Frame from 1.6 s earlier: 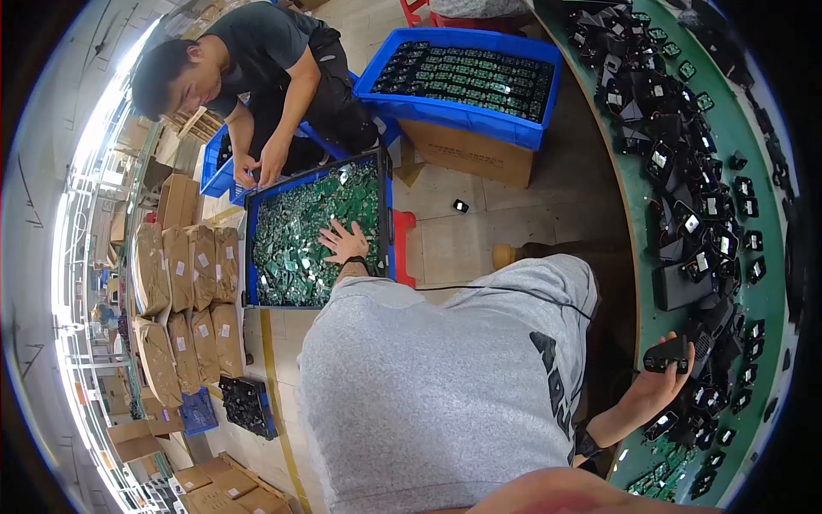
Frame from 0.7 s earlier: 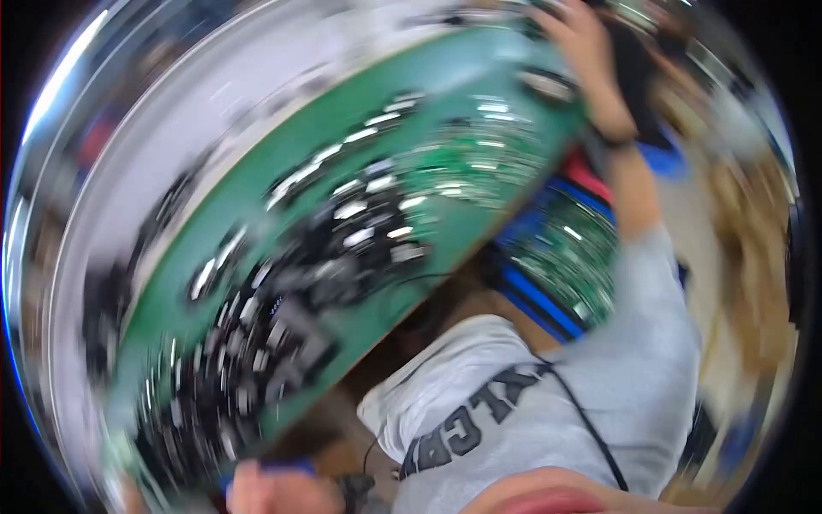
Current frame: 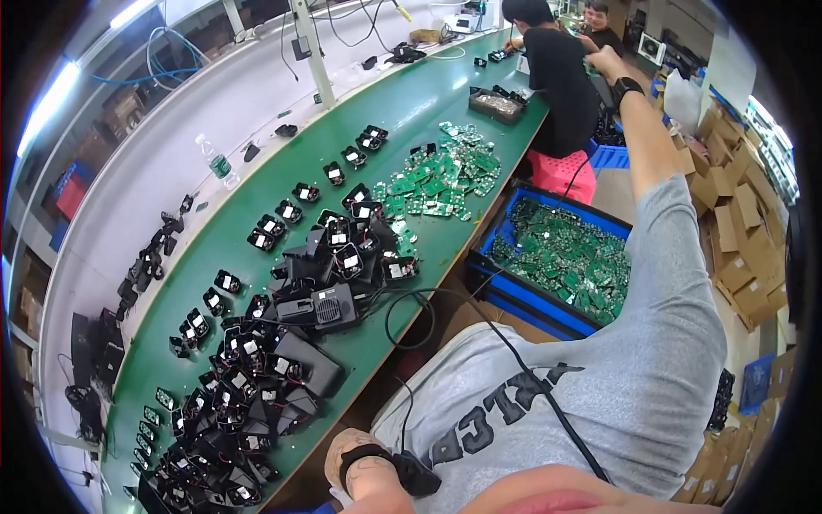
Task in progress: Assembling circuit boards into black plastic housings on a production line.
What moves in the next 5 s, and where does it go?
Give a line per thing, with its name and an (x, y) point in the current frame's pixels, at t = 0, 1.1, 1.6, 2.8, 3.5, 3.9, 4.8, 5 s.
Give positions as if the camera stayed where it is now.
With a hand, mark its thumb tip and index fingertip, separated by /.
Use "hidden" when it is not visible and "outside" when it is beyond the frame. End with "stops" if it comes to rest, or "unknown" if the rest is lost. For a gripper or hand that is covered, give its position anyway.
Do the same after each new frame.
black housing with circuit board: hidden (186, 326) (164, 413) stops
black plastic housing: hidden hidden hidden (227, 319) (339, 333) (338, 332) (354, 311) (365, 310)
green circuit board: hidden hidden hidden hidden hidden (428, 190) (380, 298) (376, 303)
left hand: outside (204, 330)/(182, 308) (173, 385)/(169, 387) (206, 319)/(196, 302) (329, 338)/(317, 321) (329, 335)/(316, 319) (354, 307)/(339, 292) (378, 310)/(339, 293)
right hand: (577, 65)/(579, 47) (369, 246)/(352, 246) (416, 214)/(408, 227) (380, 248)/(362, 238) (407, 216)/(409, 206) (424, 193)/(426, 187) (379, 280)/(370, 275) (377, 283)/(367, 277)

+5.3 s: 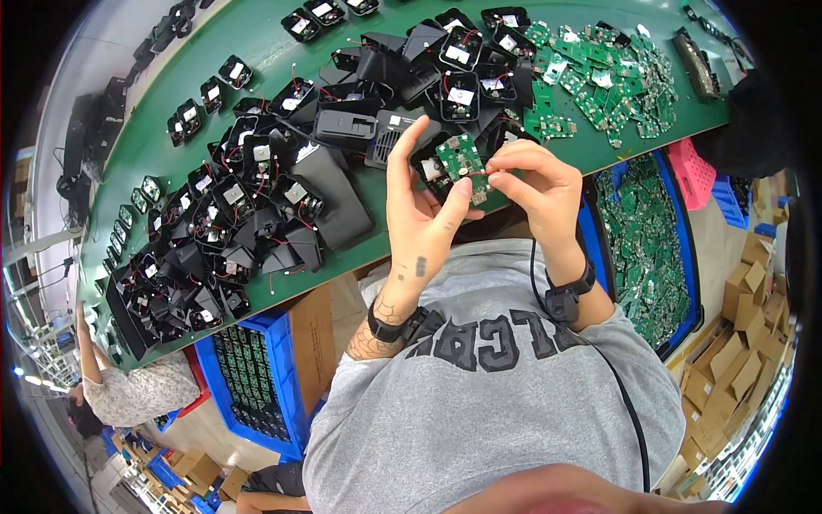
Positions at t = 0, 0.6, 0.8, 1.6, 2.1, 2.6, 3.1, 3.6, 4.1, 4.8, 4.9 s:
black plastic housing: (437, 167) (444, 161) (434, 151) (381, 149) (392, 153) (402, 168) (380, 178) (395, 167) (416, 166) (427, 187) (427, 184)
green circuit board: (462, 167) (464, 151) (450, 146) hidden hidden hidden hidden hidden hidden (452, 140) (448, 138)
left hand: (468, 182)/(418, 119) (473, 176)/(422, 113) (463, 174)/(421, 117) (426, 163)/(387, 128) (430, 167)/(407, 134) (432, 185)/(419, 149) (413, 186)/(382, 154) (426, 178)/(418, 151) (454, 180)/(449, 153) (458, 195)/(419, 153) (459, 192)/(420, 149)
right hand: (493, 184)/(494, 160) (483, 180)/(482, 164) (477, 166)/(476, 154) (428, 122)/(428, 104) (437, 121)/(436, 105) (449, 141)/(447, 136) (428, 144)/(418, 131) (434, 124)/(420, 111) (461, 127)/(449, 110) (475, 128)/(469, 120) (476, 128)/(469, 117)

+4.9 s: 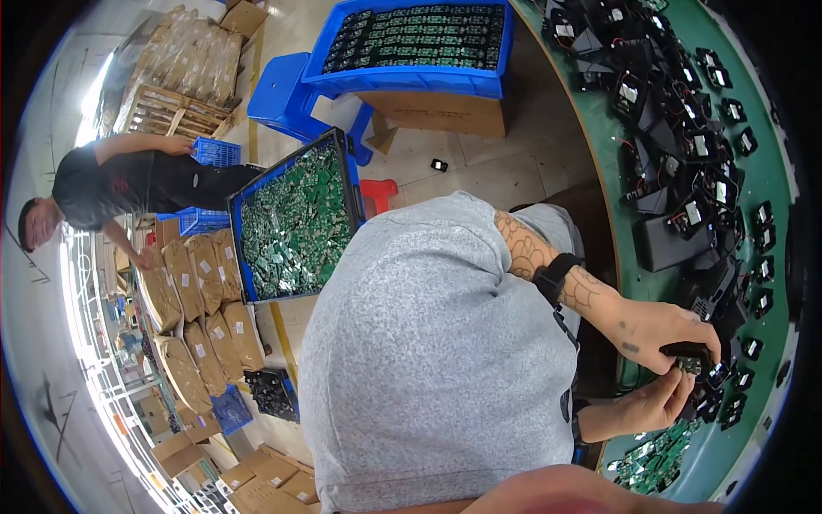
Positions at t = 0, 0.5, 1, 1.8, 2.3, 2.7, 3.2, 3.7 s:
black plastic housing: (687, 355) (677, 342) (666, 351) (663, 356) (658, 360) stops
green circuit board: (690, 365) (663, 368) (655, 376) (650, 375) (646, 380) stops
left hand: (674, 375)/(711, 364) (649, 360)/(686, 367) (639, 368)/(679, 370) (637, 367)/(678, 374) (631, 368)/(671, 381) (629, 371)/(670, 380) (630, 372)/(671, 377) (632, 376)/(677, 373)
right hand: (676, 376)/(682, 372) (649, 365)/(661, 376) (639, 378)/(650, 385) (630, 380)/(642, 385) (631, 385)/(638, 385) stops

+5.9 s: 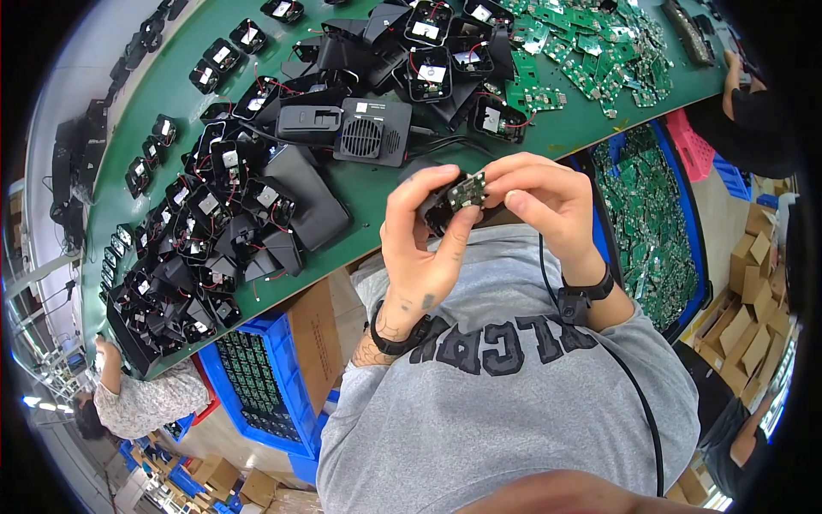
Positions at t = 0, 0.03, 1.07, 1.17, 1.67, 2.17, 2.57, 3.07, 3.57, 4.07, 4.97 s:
black plastic housing: (441, 203) (440, 202) (450, 175) (455, 176) (459, 185) (459, 169) (465, 176) (368, 101) outside outside outside
green circuit board: (466, 191) (467, 188) (467, 179) (472, 180) (478, 180) (464, 170) (484, 161) (454, 84) outside hidden hidden
bunch of black plastic housings: (249, 37) (249, 37) (249, 37) (249, 37) (249, 37) (249, 37) (249, 37) (249, 37) (249, 37) (241, 58) (251, 41)
left hand: (475, 213)/(443, 166) (471, 208)/(432, 160) (456, 183)/(419, 120) (454, 181)/(424, 121) (470, 188)/(453, 137) (471, 186)/(438, 121) (482, 184)/(458, 110) (429, 113)/(428, 43) (77, 147)/(75, 148) (137, 164)/(127, 173) (257, 61)/(225, 46)
right hand: (505, 206)/(491, 195) (507, 203)/(494, 188) (494, 222)/(481, 173) (501, 220)/(489, 175) (485, 220)/(488, 160) (477, 209)/(468, 170) (480, 165)/(465, 117) (444, 93)/(415, 32) outside outside (300, 56)/(257, 8)

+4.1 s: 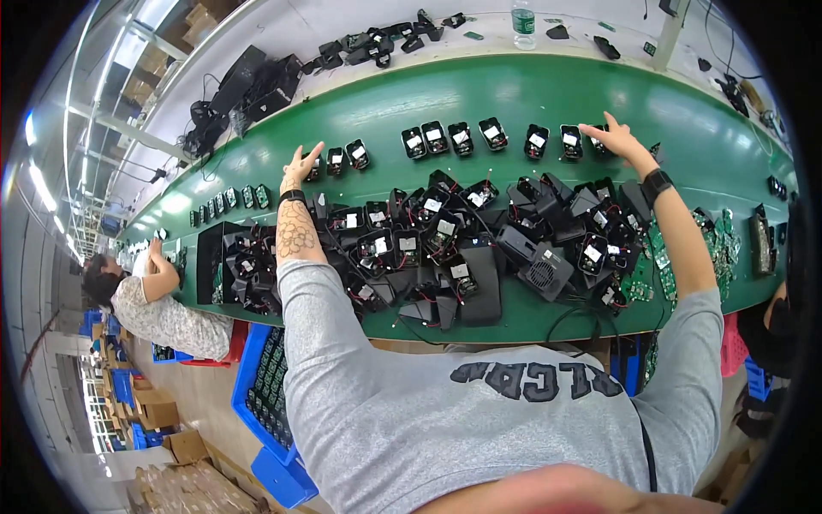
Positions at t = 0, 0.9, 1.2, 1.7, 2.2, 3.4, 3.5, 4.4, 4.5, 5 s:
bunch of black plastic housings: (460, 139) (473, 131) (492, 129) (508, 166) (513, 202) hidden hidden hidden hidden hidden
black plastic housing: hidden hidden hidden (491, 100) (491, 100) (518, 149) (524, 150) (597, 209) (624, 210) (694, 289)
black plastic housing: hidden hidden hidden hidden hidden (473, 165) (475, 164) (485, 201) (480, 192) (480, 192)
left hand: (323, 147)/(301, 144) (472, 152)/(446, 115) (483, 150)/(486, 123) (480, 173)/(505, 138) (467, 234)/(524, 217) (482, 183)/(491, 155) (480, 182)/(490, 154) (487, 204)/(510, 171) (499, 165)/(505, 135) (480, 163)/(492, 149)
right hand: (583, 128)/(608, 113) (505, 171)/(490, 108) (504, 174)/(500, 146) (534, 191)/(506, 156) (577, 237)/(532, 216) (513, 167)/(504, 147) (518, 173)/(507, 150) (603, 252)/(602, 202) (628, 249)/(627, 200) (693, 314)/(703, 267)

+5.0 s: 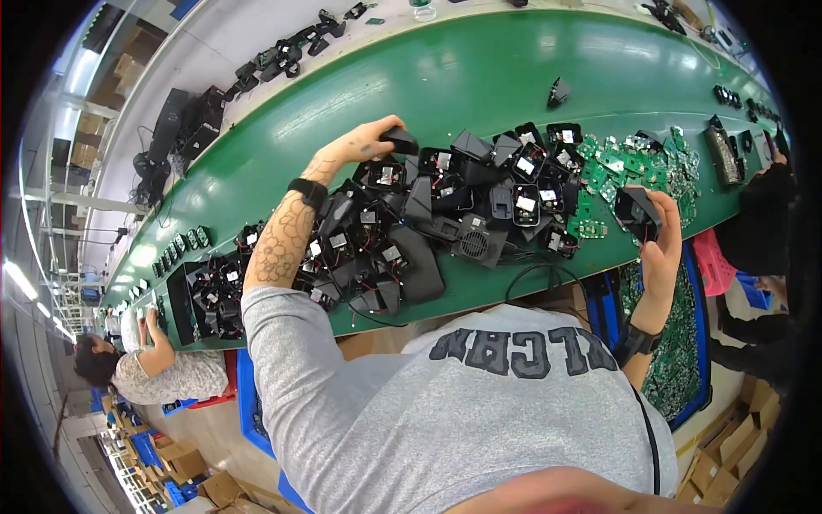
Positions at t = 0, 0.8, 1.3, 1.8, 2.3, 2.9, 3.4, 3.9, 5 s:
black plastic housing: (638, 213) (587, 173) (496, 229) (526, 213) (390, 101) (412, 113) (497, 178) (493, 238) (501, 227)
green circuit board: hidden hidden hidden (608, 159) (634, 161) (649, 199) (629, 195) (594, 204) (512, 233)
left hand: (391, 146)/(400, 129) (344, 203)/(321, 188) (505, 254)/(475, 199) (507, 216)/(503, 184) (403, 121)/(385, 106) (406, 128)/(396, 115) (469, 194)/(478, 168) (458, 218)/(461, 184) (506, 244)/(494, 186)
right hand: (644, 240)/(648, 188) (615, 182)/(587, 146) (514, 250)/(515, 208) (609, 174)/(611, 158) (644, 152)/(639, 147) (655, 203)/(652, 189) (635, 197)/(634, 187) (601, 200)/(603, 187) (519, 227)/(516, 202)

